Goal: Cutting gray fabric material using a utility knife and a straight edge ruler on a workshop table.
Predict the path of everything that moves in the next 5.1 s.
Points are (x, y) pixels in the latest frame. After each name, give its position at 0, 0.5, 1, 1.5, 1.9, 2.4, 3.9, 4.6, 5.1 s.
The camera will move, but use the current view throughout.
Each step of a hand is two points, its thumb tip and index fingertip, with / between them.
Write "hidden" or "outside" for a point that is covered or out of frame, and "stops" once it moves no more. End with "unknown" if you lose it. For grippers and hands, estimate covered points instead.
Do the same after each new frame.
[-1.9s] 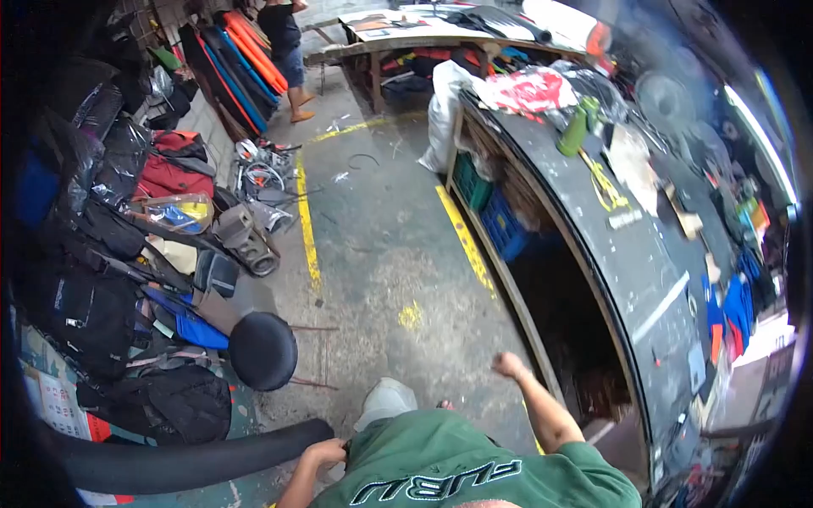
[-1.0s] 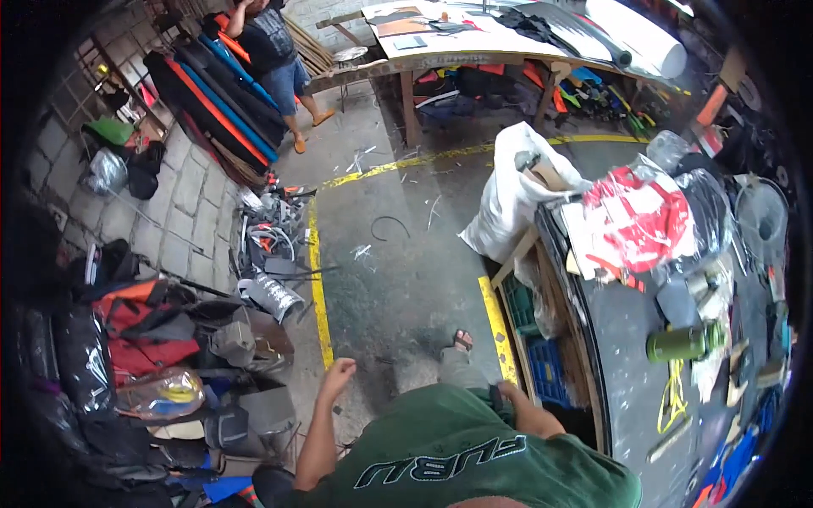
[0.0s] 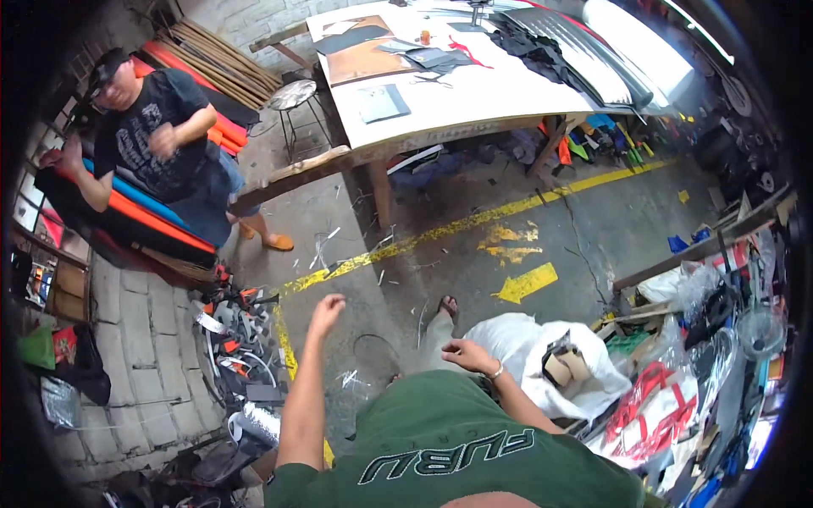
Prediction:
stack of gray fabric panels with flag patch: (381, 103) (381, 103) (381, 103) (381, 103) (381, 103) (381, 103) (384, 111) (399, 115) (401, 132)
left hand: (347, 304)/(347, 298) (416, 174)/(421, 178) (447, 88)/(448, 91) (467, 142)/(462, 141) (411, 92)/(410, 98) (392, 66)/(390, 69) (384, 133)/(353, 138) (409, 130)/(379, 150) (410, 146)/(411, 158)
right hand: (447, 359)/(450, 353) (470, 206)/(471, 203) (512, 187)/(512, 192) (529, 125)/(540, 120) (508, 116)/(525, 116) (507, 116)/(525, 114) (507, 112)/(525, 113) (409, 107)/(402, 101) (390, 122)/(377, 107)

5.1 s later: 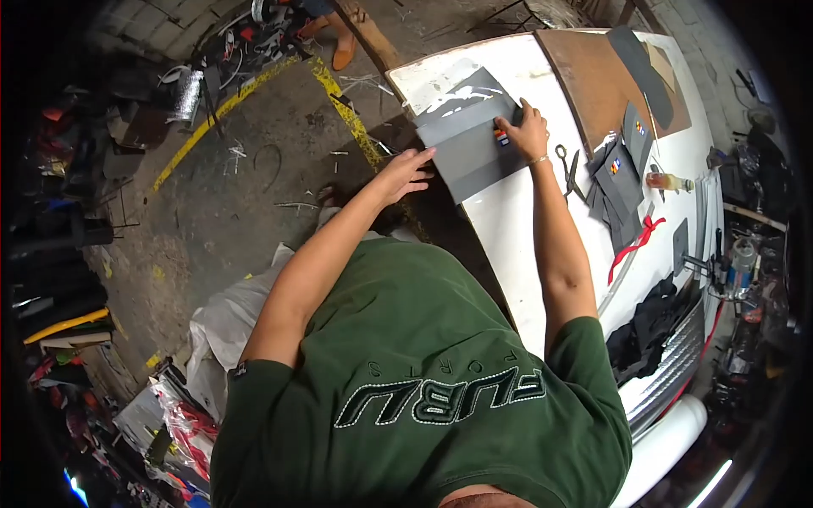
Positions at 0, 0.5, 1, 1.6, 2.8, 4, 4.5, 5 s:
stack of gray fabric panels with flag patch: (473, 136) (379, 127) (170, 183) (136, 300) (132, 390) (196, 454) (195, 454) (189, 452)
utility knife: hidden hidden hidden hidden hidden (145, 427) (147, 424) (132, 414)
left hand: (437, 150)/(436, 156) (349, 134)/(354, 127) (157, 198)/(166, 197) (135, 314)/(141, 319) (129, 399)/(140, 409) (186, 445)/(196, 454) (187, 446)/(192, 449) (187, 455)/(191, 456)
right hand: (499, 119)/(526, 100) (421, 92)/(426, 96) (207, 124)/(209, 114) (104, 233)/(106, 234) (112, 299)/(113, 296) (142, 422)/(143, 426) (144, 418)/(145, 424) (131, 413)/(130, 409)

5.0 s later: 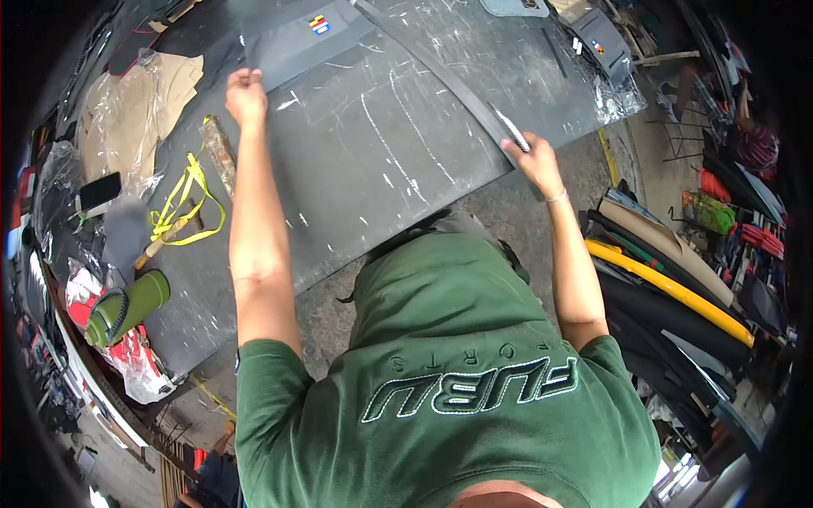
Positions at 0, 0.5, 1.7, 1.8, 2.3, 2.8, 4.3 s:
stack of gray fabric panels with flag patch: (305, 41) hidden (326, 43) stops
gray fabric panel with flag patch: hidden (371, 63) (462, 118) (469, 117) (478, 121) (472, 126) (484, 120)
long metal ruler: (438, 74) (529, 110) (580, 99) (571, 109) (531, 129) stops
utility knife: (512, 130) (561, 156) (615, 170) (600, 177) (550, 190) (547, 169) (528, 143)
left hand: (251, 73)/(242, 76) (293, 38)/(285, 31) (456, 140)/(434, 113) (460, 127)/(439, 99) (476, 82)/(465, 56) (484, 95)/(468, 66) (488, 106)/(466, 63)
right hand: (502, 141)/(516, 144) (554, 160)/(554, 167) (597, 165)/(599, 173) (579, 173)/(582, 182) (545, 187)/(546, 193) (538, 174)/(539, 180) (521, 158)/(515, 160)

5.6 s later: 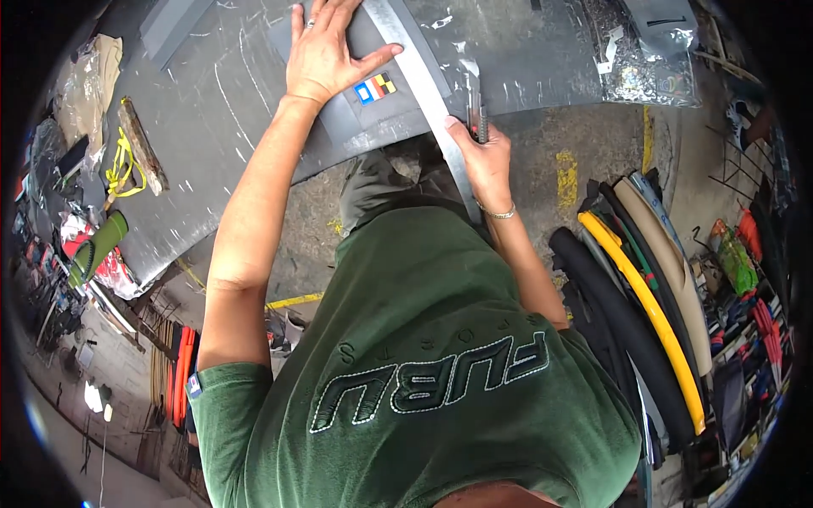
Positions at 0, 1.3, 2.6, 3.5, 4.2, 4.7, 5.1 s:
utility knife: (479, 112) (481, 104) (480, 108) (480, 112) (477, 100) stops
right hand: (451, 119)/(462, 138) (457, 119)/(461, 129) (458, 120)/(464, 132) (458, 121)/(465, 133) (456, 116)/(461, 121) stops

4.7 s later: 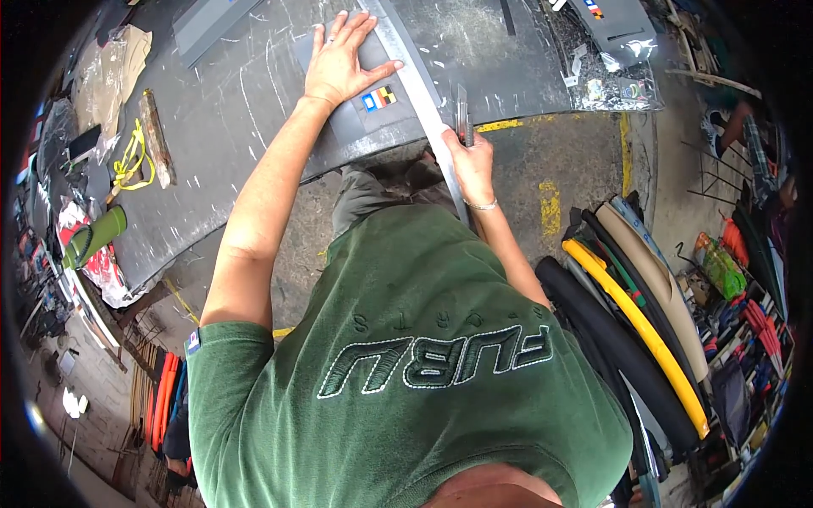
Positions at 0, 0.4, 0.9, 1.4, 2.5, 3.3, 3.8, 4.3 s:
long metal ruler: (420, 99) (421, 101) (425, 103) (424, 103) (424, 102) (430, 103) (416, 92) (414, 82)
utility knife: (464, 118) (463, 116) (465, 116) (464, 117) (465, 118) (468, 119) (466, 116) (518, 118)
left hand: (403, 69)/(376, 17) (396, 72)/(374, 17) (408, 78)/(376, 16) (406, 78)/(376, 17) (406, 84)/(382, 14) stops
right hand: (446, 131)/(450, 137) (445, 129)/(449, 135) (446, 129)/(448, 138) (445, 131)/(446, 137) (445, 132)/(448, 136) (450, 132)/(451, 137) (456, 124)/(453, 139) (500, 111)/(495, 124)

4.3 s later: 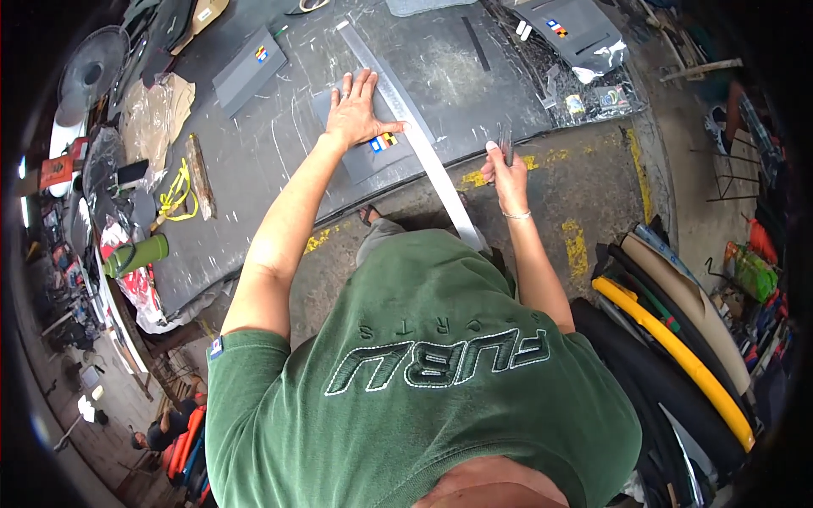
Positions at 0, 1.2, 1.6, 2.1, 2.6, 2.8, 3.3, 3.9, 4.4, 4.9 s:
utility knife: (507, 146) (454, 86) stops
yellow measuring tape: (177, 194) (177, 194) (177, 194) (177, 194) (177, 194) (177, 194) (166, 204) (434, 60) (460, 94) (432, 38)
right hand: (493, 144)/(492, 158) (457, 68)/(472, 57) (445, 14)/(458, 11) (398, 31)/(413, 26) (216, 166)/(216, 160) (203, 204)/(198, 198) (158, 202)/(159, 198) outside (482, 30)/(479, 32) (449, 23)/(467, 24)

